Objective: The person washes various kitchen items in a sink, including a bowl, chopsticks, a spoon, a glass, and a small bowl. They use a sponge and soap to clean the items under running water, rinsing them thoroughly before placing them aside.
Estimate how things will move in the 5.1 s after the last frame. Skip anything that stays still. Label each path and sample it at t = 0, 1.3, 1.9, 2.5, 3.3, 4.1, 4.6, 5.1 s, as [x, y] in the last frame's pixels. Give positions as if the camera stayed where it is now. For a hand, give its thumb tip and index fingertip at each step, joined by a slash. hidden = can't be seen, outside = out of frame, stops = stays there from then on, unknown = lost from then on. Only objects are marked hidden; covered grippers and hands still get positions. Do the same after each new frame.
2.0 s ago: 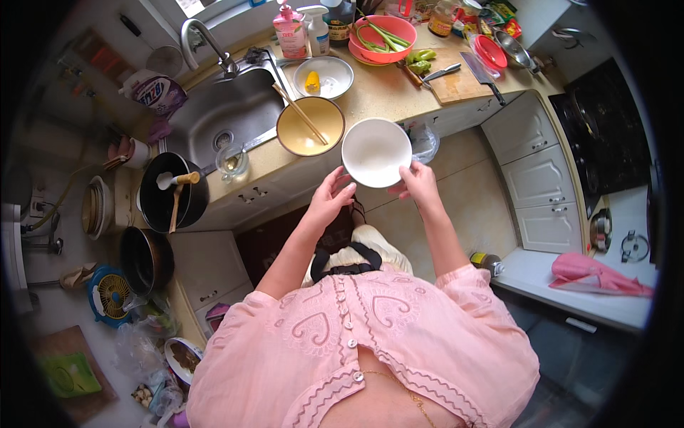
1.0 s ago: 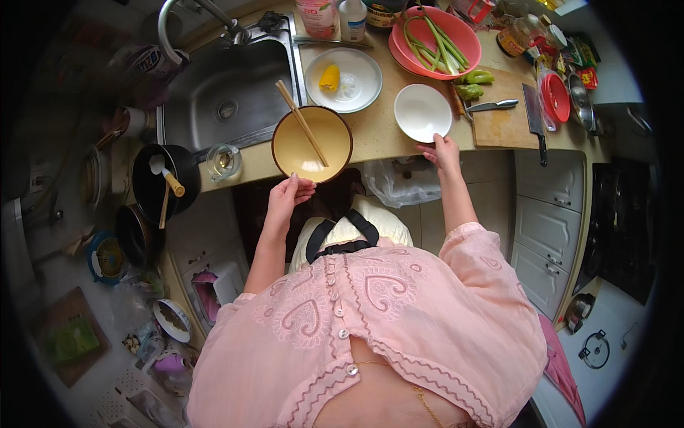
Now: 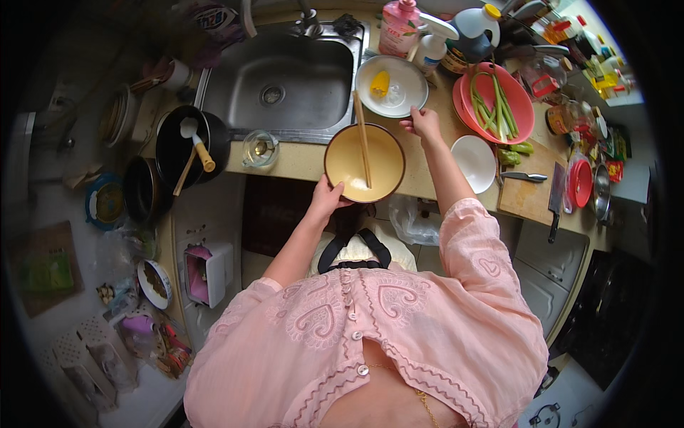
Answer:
yellow bowl with dark rim: [364, 163] [428, 136] stops
wooden chopsticks: [362, 139] [427, 115] stops
clear glass cup: [259, 150] [259, 150] [259, 150] [259, 150] [259, 150] [242, 150] [223, 149] [218, 146]
small gold spoon: [260, 153] [260, 153] [260, 153] [260, 153] hidden [248, 154] [224, 149] hidden
left hand: [342, 182]/[340, 174] [404, 149]/[399, 143] [311, 159]/[315, 157] [202, 175]/[219, 172] [187, 178]/[202, 178] [238, 185]/[243, 185] [235, 144]/[250, 147] [265, 61]/[267, 62]
right hand: [412, 105]/[408, 115] [485, 187]/[476, 190] [386, 159]/[381, 168] [221, 123]/[236, 125] [210, 129]/[218, 135] [268, 144]/[274, 146] [252, 135]/[263, 135] [305, 34]/[314, 35]

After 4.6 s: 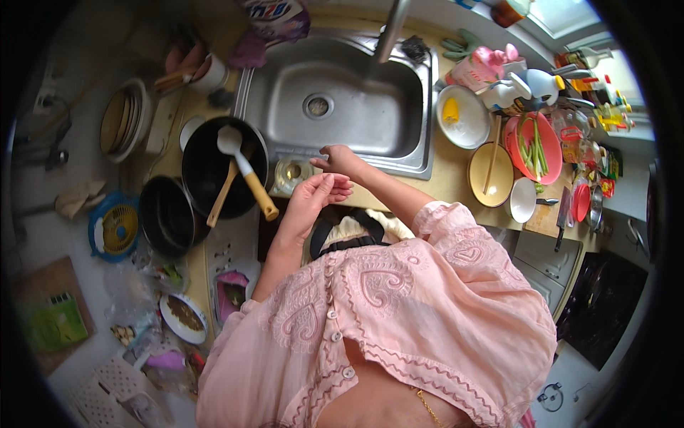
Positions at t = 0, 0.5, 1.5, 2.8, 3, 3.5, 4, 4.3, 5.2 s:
left hand: [330, 177]/[345, 181] [354, 79]/[354, 79] [350, 80]/[364, 80] [357, 81]/[358, 82] [355, 85]/[352, 83] [351, 77]/[358, 87] [355, 70]/[365, 77] [351, 80]/[364, 91] [377, 100]/[374, 99]
right hand: [315, 155]/[325, 155] [370, 47]/[378, 49] [370, 66]/[370, 60] [361, 77]/[350, 84] [365, 82]/[356, 83] [363, 98]/[357, 88] [364, 91]/[360, 78] [358, 99]/[353, 84] [376, 46]/[380, 47]

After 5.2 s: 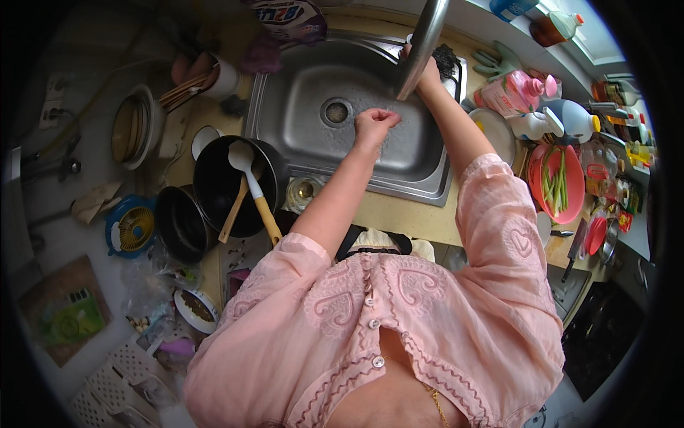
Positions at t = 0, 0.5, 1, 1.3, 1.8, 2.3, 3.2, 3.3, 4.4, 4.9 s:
left hand: [399, 116]/[396, 115] [396, 98]/[405, 105] [408, 105]/[415, 109] [413, 109]/[419, 113] [413, 107]/[419, 109] [417, 109]/[422, 111] [368, 113]/[383, 106] [374, 115]/[390, 109] [347, 104]/[367, 124] [369, 119]/[388, 131]
right hand: [401, 54]/[405, 54] [519, 75]/[507, 81] [539, 76]/[531, 74] [538, 76]/[529, 74] [537, 75]/[529, 73] [545, 80]/[527, 77] [382, 128]/[376, 112] [389, 123]/[380, 113] [372, 150]/[364, 140] [380, 147]/[373, 129]

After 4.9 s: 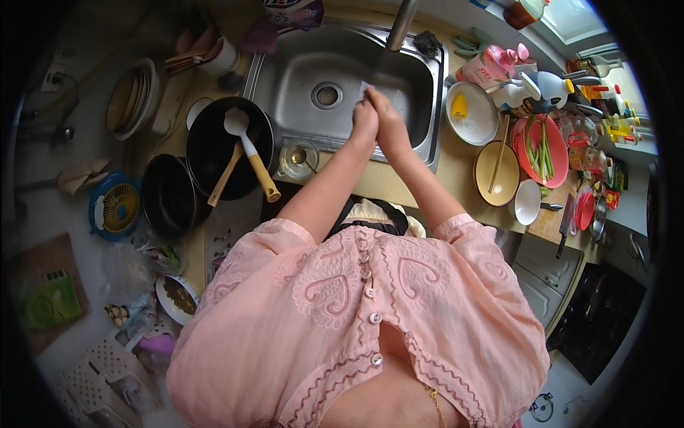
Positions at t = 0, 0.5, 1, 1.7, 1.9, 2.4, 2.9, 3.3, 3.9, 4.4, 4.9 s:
metal faucet handle: [403, 36] [403, 36] [403, 36] [403, 36] [403, 36] [403, 36] [403, 36] [403, 44] [402, 51] hidden hidden
left hand: [361, 89]/[378, 101] [383, 98]/[391, 87] [394, 112]/[398, 95] [376, 88]/[375, 84] [385, 91]/[377, 84] [360, 61]/[367, 79] [353, 69]/[360, 79] [372, 80]/[371, 80] [370, 68]/[380, 67] [354, 61]/[371, 66] [360, 66]/[383, 70]
right hand: [372, 111]/[367, 92] [387, 82]/[380, 85] [397, 76]/[390, 91] [382, 80]/[372, 91] [388, 80]/[382, 90] [368, 100]/[365, 88] [380, 94]/[372, 91] [392, 41]/[395, 43] [390, 52]/[390, 55] [371, 77]/[365, 66] [370, 70]/[364, 57]

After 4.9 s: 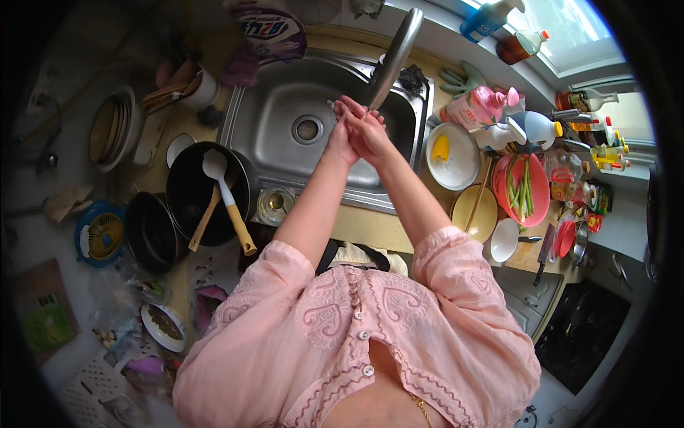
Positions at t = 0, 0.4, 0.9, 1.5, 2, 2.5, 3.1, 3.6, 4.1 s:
left hand: [342, 105]/[366, 110] [351, 107]/[366, 115] [349, 100]/[364, 98] [355, 105]/[363, 110] [348, 100]/[362, 108] [344, 105]/[362, 116] [358, 101]/[369, 101] [359, 107]/[368, 104] [331, 107]/[353, 103]
right hand: [351, 112]/[346, 97] [353, 117]/[351, 102] [364, 109]/[346, 113] [365, 100]/[349, 109] [357, 117]/[352, 105] [350, 112]/[354, 110] [373, 102]/[362, 104] [390, 102]/[369, 101] [398, 116]/[378, 109]

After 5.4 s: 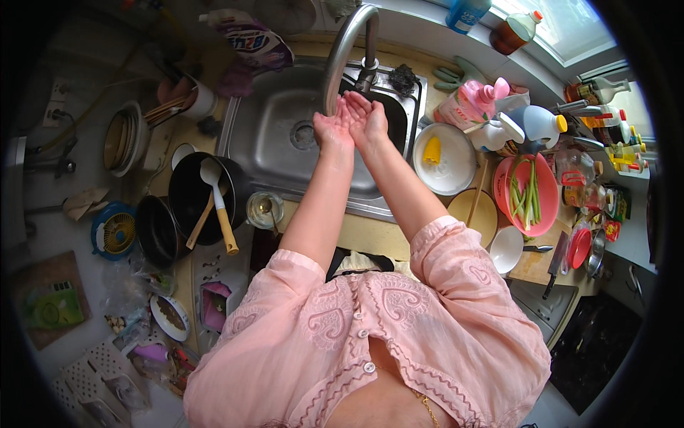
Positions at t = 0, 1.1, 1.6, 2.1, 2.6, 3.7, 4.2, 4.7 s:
clear glass cup: [264, 210] [264, 210] [264, 210] [264, 210] [264, 210] [272, 211] [317, 213] [368, 221]
small gold spoon: [270, 215] [270, 215] [270, 215] [270, 215] [270, 215] [277, 222] [326, 222] [373, 232]
left hand: [313, 111]/[333, 99] [327, 99]/[338, 96] [314, 111]/[332, 121] [336, 113]/[345, 117] [326, 113]/[339, 113] [259, 171]/[265, 164] [295, 156]/[297, 150] [356, 111]/[360, 116]
right hand: [374, 101]/[351, 94] [351, 103]/[346, 94] [316, 137]/[315, 132] [342, 111]/[335, 123] [339, 116]/[333, 107] [281, 192]/[285, 189] [335, 195]/[339, 196] [382, 210]/[383, 207]

